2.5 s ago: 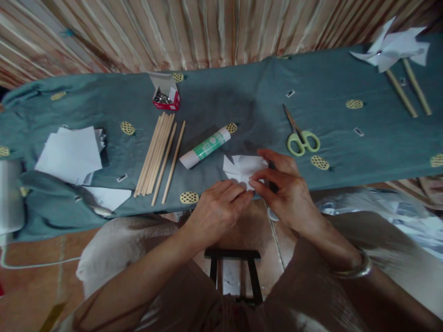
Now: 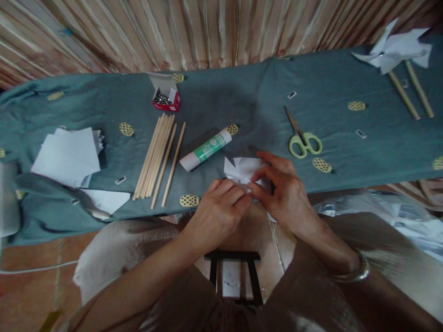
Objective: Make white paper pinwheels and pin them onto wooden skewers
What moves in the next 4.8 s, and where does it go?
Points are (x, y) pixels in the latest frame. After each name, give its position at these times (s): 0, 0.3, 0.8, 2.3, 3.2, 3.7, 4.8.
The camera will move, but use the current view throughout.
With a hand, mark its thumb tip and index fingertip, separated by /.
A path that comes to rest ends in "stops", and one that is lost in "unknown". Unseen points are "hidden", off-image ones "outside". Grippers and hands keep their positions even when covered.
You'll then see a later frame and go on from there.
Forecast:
white paper pinwheel: (244, 173) (243, 174) (243, 174) (253, 172) (253, 169) (255, 175) (253, 174)
left hand: (249, 203)/(250, 199) (249, 203)/(250, 200) (249, 203)/(250, 200) (234, 179)/(240, 178) (253, 196)/(258, 190) (249, 201)/(254, 197) (253, 203)/(259, 196)
right hand: (253, 182)/(252, 183) (252, 183)/(249, 183) (254, 192)/(244, 184) (277, 176)/(266, 174) (276, 187)/(266, 180) (269, 185)/(264, 188) (263, 180)/(258, 184)

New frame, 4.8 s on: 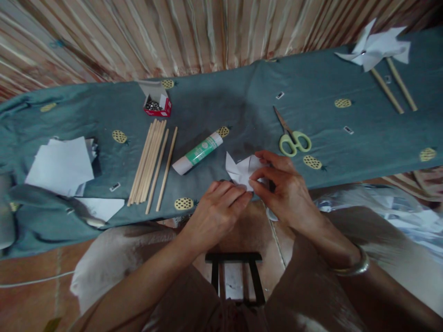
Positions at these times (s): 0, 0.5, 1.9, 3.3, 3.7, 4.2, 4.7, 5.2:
left hand: (246, 204)/(252, 196) (245, 204)/(251, 197) (246, 203)/(251, 196) (246, 198)/(249, 192) (234, 187)/(241, 183) (251, 201)/(250, 189) (247, 197)/(249, 194) (246, 202)/(249, 198)
right hand: (255, 180)/(251, 184) (255, 179)/(251, 183) (253, 182)/(244, 182) (269, 177)/(254, 167) (269, 170)/(262, 168) (267, 182)/(259, 182) (266, 187)/(260, 184) (254, 184)/(252, 185)

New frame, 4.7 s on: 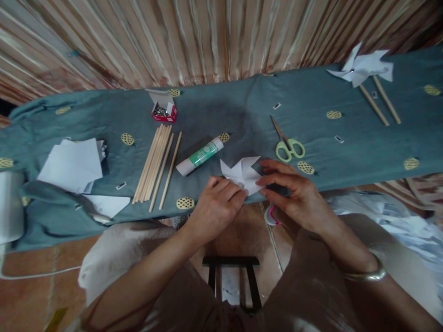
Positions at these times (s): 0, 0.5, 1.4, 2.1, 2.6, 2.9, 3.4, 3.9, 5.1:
left hand: (244, 198)/(247, 195) (244, 202)/(246, 199) (244, 205)/(249, 198) (245, 205)/(247, 200) (245, 205)/(247, 201) (245, 205)/(247, 202) (245, 204)/(247, 201) (238, 201)/(242, 195) (234, 182)/(231, 175)
right hand: (262, 190)/(257, 187) (252, 186)/(249, 187) (249, 183)/(246, 185) (248, 183)/(246, 182) (247, 182)/(247, 182) (248, 183)/(246, 184) (249, 184)/(243, 184) (252, 196)/(242, 184) (246, 178)/(238, 178)

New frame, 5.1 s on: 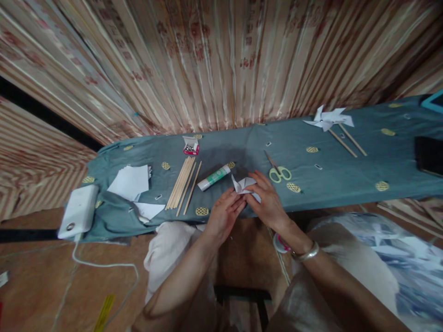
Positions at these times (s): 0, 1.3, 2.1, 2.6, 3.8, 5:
white paper pinwheel: (244, 187) (235, 169) (243, 177) (242, 178) (240, 178) (235, 181)
left hand: (238, 193)/(237, 189) (235, 170)/(228, 159) (242, 178)/(234, 160) (242, 180)/(231, 159) (241, 180)/(233, 164) (235, 183)/(230, 165)
right hand: (247, 193)/(242, 193) (241, 174)/(235, 170) (242, 177)/(253, 157) (241, 178)/(248, 159) (238, 178)/(243, 173) (234, 181)/(240, 175)

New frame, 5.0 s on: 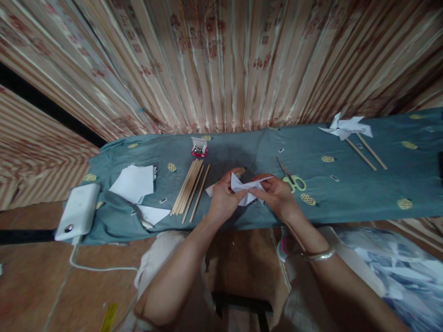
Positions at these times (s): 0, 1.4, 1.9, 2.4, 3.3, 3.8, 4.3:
white paper pinwheel: (248, 189) (166, 152) (158, 148) (161, 146) (164, 146) (167, 146) (168, 146)
left hand: (248, 191)/(242, 171) (166, 153)/(158, 146) (158, 149)/(152, 143) (162, 147)/(155, 141) (164, 146)/(158, 137) (166, 145)/(160, 135) (166, 146)/(162, 137)
right hand: (248, 190)/(253, 182) (229, 176)/(228, 176) (231, 170)/(229, 170) (205, 158)/(199, 155) (198, 152)/(195, 149) (195, 151)/(192, 150) unknown

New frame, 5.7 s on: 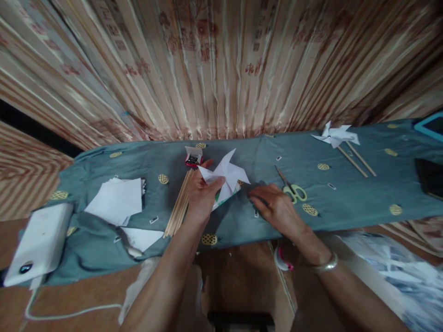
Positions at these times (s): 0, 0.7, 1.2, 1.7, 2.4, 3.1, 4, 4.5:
white paper pinwheel: (226, 176) (226, 177) (230, 180) (229, 179) (232, 182) (240, 184) (262, 199) (260, 199)
left hand: (227, 178)/(216, 163) (228, 179)/(216, 164) (232, 181)/(220, 166) (231, 181)/(220, 166) (235, 184)/(221, 168) (241, 187)/(232, 173) (267, 202)/(255, 181) (267, 203)/(254, 181)
right hand: (253, 197)/(248, 197) (249, 209)/(245, 210) (248, 207)/(245, 207) (253, 208)/(249, 211) (253, 209)/(249, 212) (260, 212)/(256, 215) (270, 204)/(268, 205) (268, 204)/(268, 205)

